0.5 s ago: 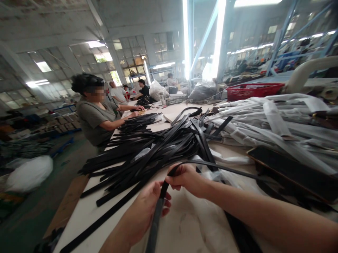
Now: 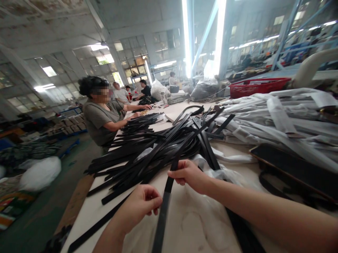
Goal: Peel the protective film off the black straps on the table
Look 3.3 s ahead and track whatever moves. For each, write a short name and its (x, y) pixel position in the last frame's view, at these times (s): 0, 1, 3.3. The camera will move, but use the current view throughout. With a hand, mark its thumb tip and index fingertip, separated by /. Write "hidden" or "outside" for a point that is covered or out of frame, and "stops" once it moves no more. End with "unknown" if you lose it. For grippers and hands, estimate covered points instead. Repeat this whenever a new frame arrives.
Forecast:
black strap: (171, 179) (174, 189) hidden
clear plastic film sleeve: (161, 225) (171, 223) hidden
left hand: (167, 200)/(161, 204) (171, 194)/(166, 200) outside
right hand: (167, 174)/(174, 178) (173, 157)/(173, 164) (168, 185)/(165, 182)

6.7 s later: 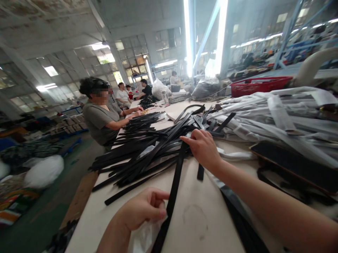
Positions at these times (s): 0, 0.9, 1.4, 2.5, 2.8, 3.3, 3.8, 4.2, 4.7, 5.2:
black strap: (178, 172) (178, 141) (171, 144) (182, 159) (179, 163) (181, 168) (180, 173) (180, 180) (170, 205) (166, 213)
clear plastic film sleeve: (145, 235) (157, 204) (165, 209) (171, 215) (171, 219) (171, 212) (171, 218) (173, 221) (168, 221) (165, 220)
left hand: (170, 216)/(174, 203) (168, 186)/(163, 173) (174, 194)/(170, 177) (178, 208)/(172, 181) (179, 197)/(172, 179) (177, 196)/(169, 178) (178, 198)/(171, 179) (177, 198)/(170, 178) (175, 187)/(167, 174) (169, 185)/(161, 173)
right hand: (188, 141)/(180, 138) (171, 164)/(173, 166) (167, 181)/(167, 181) (170, 159)/(175, 166) (168, 169)/(171, 180) (173, 152)/(174, 165) (176, 150)/(176, 160) (174, 152)/(176, 161) (168, 173)/(170, 182) (162, 184)/(169, 189)

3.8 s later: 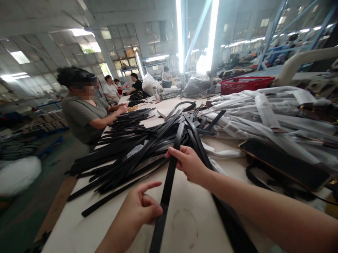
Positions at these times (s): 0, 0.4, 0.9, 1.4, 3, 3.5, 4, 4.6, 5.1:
black strap: (169, 180) (169, 188) (158, 218) (152, 227) hidden hidden hidden hidden hidden
clear plastic film sleeve: (158, 232) (160, 234) (155, 236) (151, 234) hidden hidden hidden hidden hidden
clear plastic film sleeve: hidden hidden hidden hidden (217, 165) (182, 229) outside (128, 194) (157, 205)
left hand: (166, 208)/(160, 184) (165, 207)/(159, 182) (163, 196)/(155, 179) (157, 192)/(149, 177) (232, 217)/(244, 201) (141, 222)/(141, 217) (128, 230)/(127, 244) (116, 177)/(126, 168) (144, 188)/(155, 181)
right hand: (165, 152)/(165, 163) (163, 155)/(165, 165) (155, 181)/(158, 189) (148, 194)/(157, 197) (203, 115)/(197, 124) (167, 184)/(157, 172) outside/(123, 243) outside (154, 173)/(157, 178)

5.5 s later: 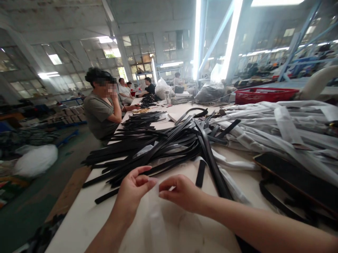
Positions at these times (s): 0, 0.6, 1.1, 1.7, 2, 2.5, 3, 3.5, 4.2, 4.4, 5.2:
black strap: (153, 172) (169, 169) (163, 178) (170, 146) (169, 151) (172, 154) (169, 164) (174, 179) (173, 178) (174, 182) (167, 206)
clear plastic film sleeve: (156, 218) (115, 236) (146, 235) (145, 233) (150, 235) (155, 238) (163, 224) (159, 222) (158, 212) (158, 222) (157, 238)
left hand: (157, 178)/(149, 167) (132, 189)/(134, 171) (165, 221)/(165, 217) (158, 198)/(160, 177) (160, 205)/(166, 179) (167, 210)/(171, 182) (167, 210)/(165, 180) (167, 210)/(166, 183) (164, 204)/(163, 184) (164, 209)/(165, 186) (165, 212)/(166, 185)
right hand: (159, 194)/(157, 191) (186, 152)/(180, 153) (180, 154)/(173, 149) (167, 179)/(173, 181) (162, 188)/(168, 187) (160, 196)/(162, 193) (167, 193)/(172, 190) (163, 190)/(165, 195) (171, 170)/(174, 179) (163, 183)/(168, 194) (167, 173)/(169, 183)

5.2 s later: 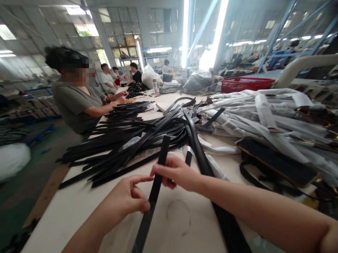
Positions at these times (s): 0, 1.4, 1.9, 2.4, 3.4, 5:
right hand: (153, 165)/(155, 175) (153, 200)/(149, 196) (148, 184)/(150, 184) (155, 198)/(152, 201) (175, 153)/(172, 154) (157, 185)/(146, 173)

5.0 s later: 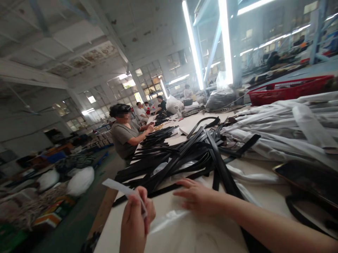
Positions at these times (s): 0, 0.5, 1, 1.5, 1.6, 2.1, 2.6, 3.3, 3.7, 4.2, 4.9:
black strap: hidden hidden hidden hidden hidden hidden hidden (172, 161) (171, 162) (171, 164) (183, 163)
clear plastic film sleeve: (161, 222) (170, 214) (178, 207) (183, 202) (180, 201) (176, 208) (177, 214) (147, 219) (142, 220) (155, 227) (169, 235)
right hand: (184, 209)/(174, 196) (183, 196)/(177, 184) (180, 208)/(173, 196) (178, 196)/(183, 199) (178, 203)/(184, 203) (171, 200)/(178, 204) (174, 207)/(181, 214) (167, 188)/(166, 191) (157, 186)/(156, 186) (169, 186)/(170, 183) (175, 191)/(173, 190)

